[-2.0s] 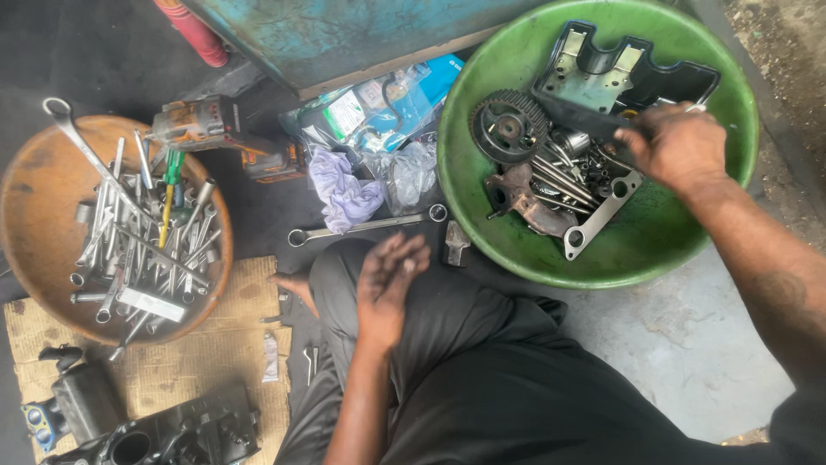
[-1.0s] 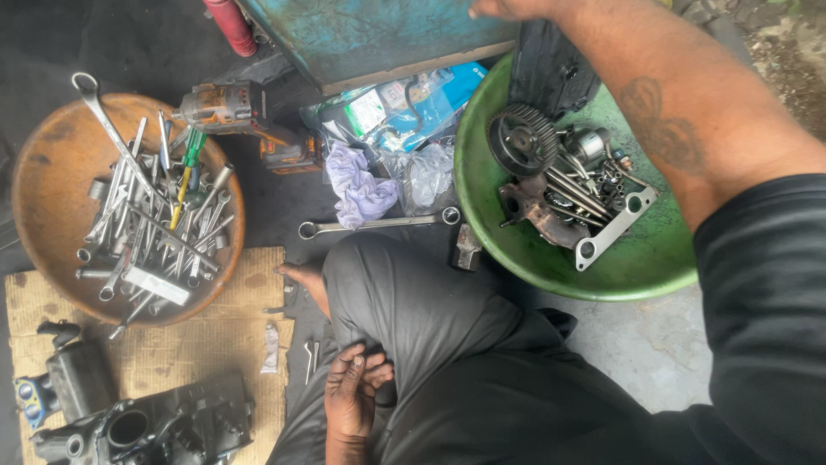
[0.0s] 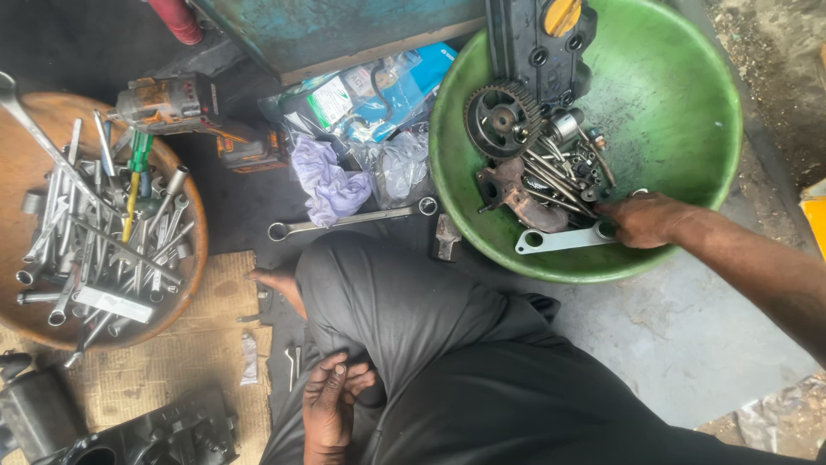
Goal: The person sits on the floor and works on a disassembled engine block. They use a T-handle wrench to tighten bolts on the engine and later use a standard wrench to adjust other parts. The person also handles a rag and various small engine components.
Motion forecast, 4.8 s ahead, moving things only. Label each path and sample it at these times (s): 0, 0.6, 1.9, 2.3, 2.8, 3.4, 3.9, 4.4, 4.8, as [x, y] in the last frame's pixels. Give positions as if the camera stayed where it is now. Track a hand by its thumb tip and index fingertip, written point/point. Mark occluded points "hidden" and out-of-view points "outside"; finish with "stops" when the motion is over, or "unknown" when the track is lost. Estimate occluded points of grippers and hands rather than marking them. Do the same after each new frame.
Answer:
short curved metal pipe: [599, 158] [599, 158] [595, 139] [597, 136] [605, 109] [586, 124] [605, 124] [614, 127] [614, 127]
right hand: [612, 232]/[593, 206] [603, 185]/[606, 176] [606, 166]/[608, 153] [618, 127]/[616, 124] [611, 151]/[606, 120] [610, 172]/[598, 159] [625, 139]/[637, 139] [579, 210]/[594, 163] [571, 203]/[588, 177]

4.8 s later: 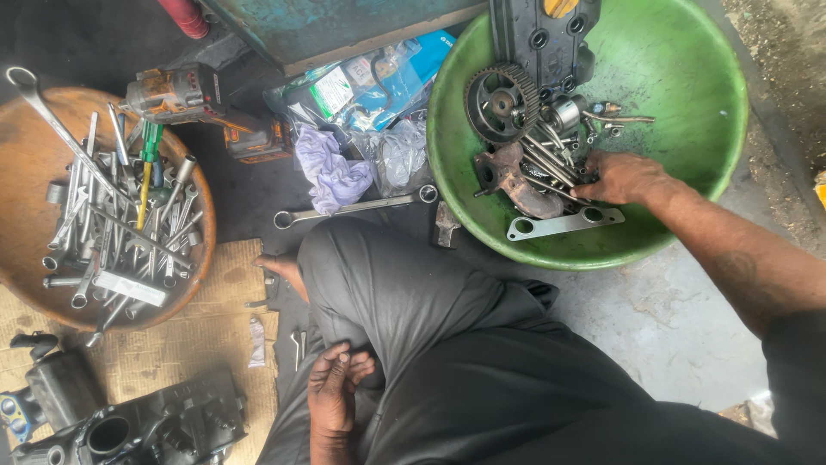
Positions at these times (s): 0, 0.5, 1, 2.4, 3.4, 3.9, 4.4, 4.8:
rusty exhaust manifold: [515, 182] [515, 182] [515, 182] [586, 164] [350, 185] [357, 202] stops
bunch of long steel bolts: [550, 164] [550, 164] [550, 164] [550, 164] [550, 164] [550, 164] [547, 199] [547, 216]
left hand: [343, 357]/[347, 347] [344, 358]/[348, 347] [342, 360]/[346, 350] [338, 379]/[343, 364] [329, 386]/[334, 371] [337, 377]/[344, 367] stops
right hand: [572, 198]/[591, 171] [582, 180]/[603, 171] [596, 162]/[608, 144] [605, 187]/[604, 152] [352, 210]/[373, 193] [499, 198]/[498, 187] [578, 221]/[554, 192] [574, 252]/[562, 214]

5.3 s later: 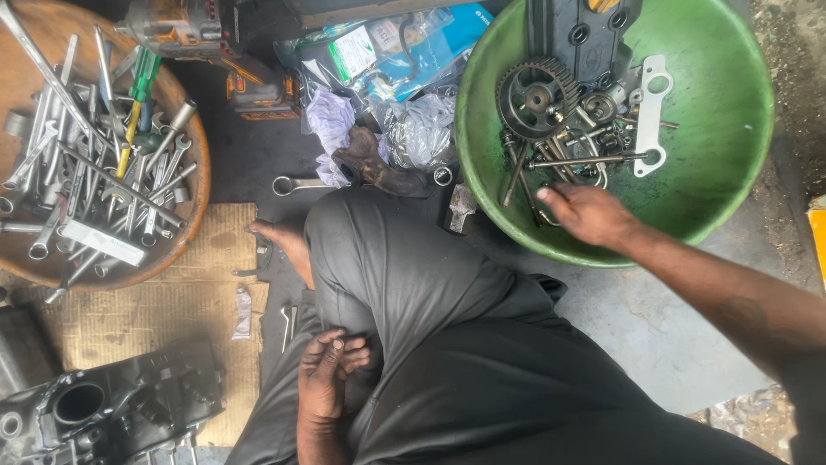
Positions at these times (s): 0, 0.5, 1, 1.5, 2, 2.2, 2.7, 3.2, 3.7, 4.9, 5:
bent metal fuel lines: [572, 178] [555, 198] [489, 176] stops
silver tensioner pulley: [596, 108] [596, 108] [596, 108] [594, 102] [610, 157] [604, 180] [588, 177] stops
right hand: [541, 190]/[555, 186] [581, 208]/[587, 175] [531, 240]/[515, 221] [592, 114]/[619, 77] [612, 184]/[625, 156] [610, 198]/[620, 183] [602, 116]/[592, 114] [602, 126]/[599, 126] [599, 132]/[600, 131] [605, 153]/[599, 149] [605, 154]/[599, 146]

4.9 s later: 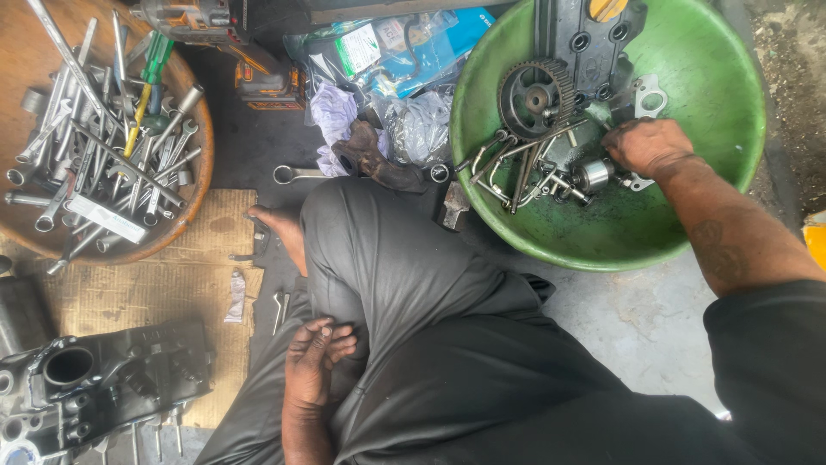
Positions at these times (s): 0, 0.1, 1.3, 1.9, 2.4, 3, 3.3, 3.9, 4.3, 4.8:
small steel bolt: [607, 139] [606, 142] [251, 375] [272, 360] [272, 369] [289, 348] stops
left hand: [325, 331]/[331, 321] [325, 331]/[330, 322] [245, 413]/[225, 403] [60, 446]/[39, 453] [38, 447]/[15, 447] [47, 436]/[20, 434] [46, 436]/[17, 431] [47, 427]/[23, 430] [68, 430]/[32, 410] [59, 421]/[23, 426]
right hand: [612, 151]/[606, 147] [611, 152]/[606, 144] [257, 384]/[241, 382] [269, 364]/[278, 361] [267, 376]/[278, 371] [300, 353]/[292, 354] stops

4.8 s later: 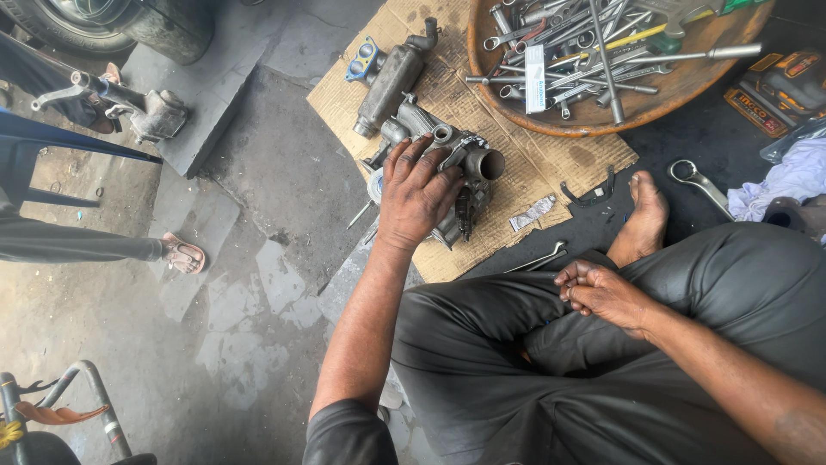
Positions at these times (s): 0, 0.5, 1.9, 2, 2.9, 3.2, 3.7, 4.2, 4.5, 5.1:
grey engine cylinder head: [439, 176] [439, 176] [439, 176] [439, 176] [439, 176] [439, 176] [425, 197] [422, 205] [421, 199] [424, 192]
small steel bolt: [561, 283] [557, 288] hidden hidden hidden [560, 270] [503, 160] [478, 158] [479, 152] [476, 150]
right hand: [567, 294]/[557, 286] [568, 287]/[556, 279] [561, 292]/[549, 279] [561, 292]/[548, 279] [605, 309]/[588, 291] [575, 274]/[567, 267] [508, 170]/[510, 165] [487, 166]/[489, 167] [486, 154]/[484, 167] [482, 155]/[488, 163]

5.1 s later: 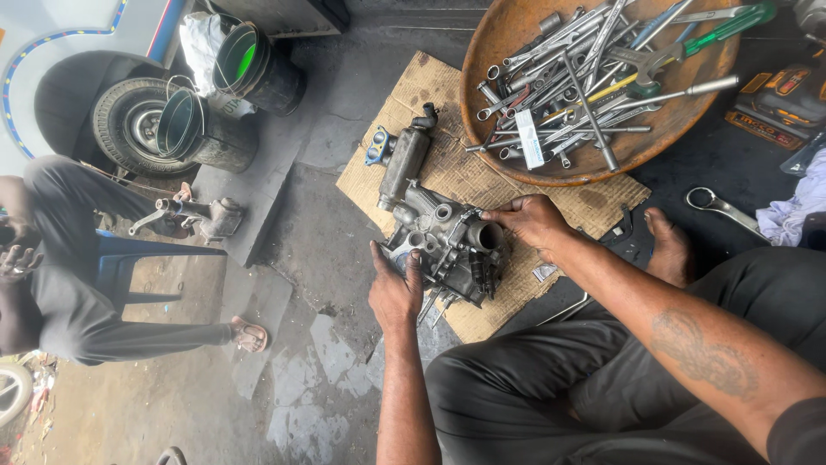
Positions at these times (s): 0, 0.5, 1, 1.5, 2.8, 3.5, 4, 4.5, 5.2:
small steel bolt: [479, 213] [478, 210] [487, 205] [492, 201] [487, 202] hidden hidden hidden hidden
right hand: [484, 217]/[492, 222] [482, 213]/[509, 234] [486, 203]/[494, 222] [487, 202]/[495, 221] [484, 203]/[490, 214] [526, 267]/[519, 262] [484, 244]/[483, 233] [473, 249]/[474, 237] [475, 244]/[477, 237]

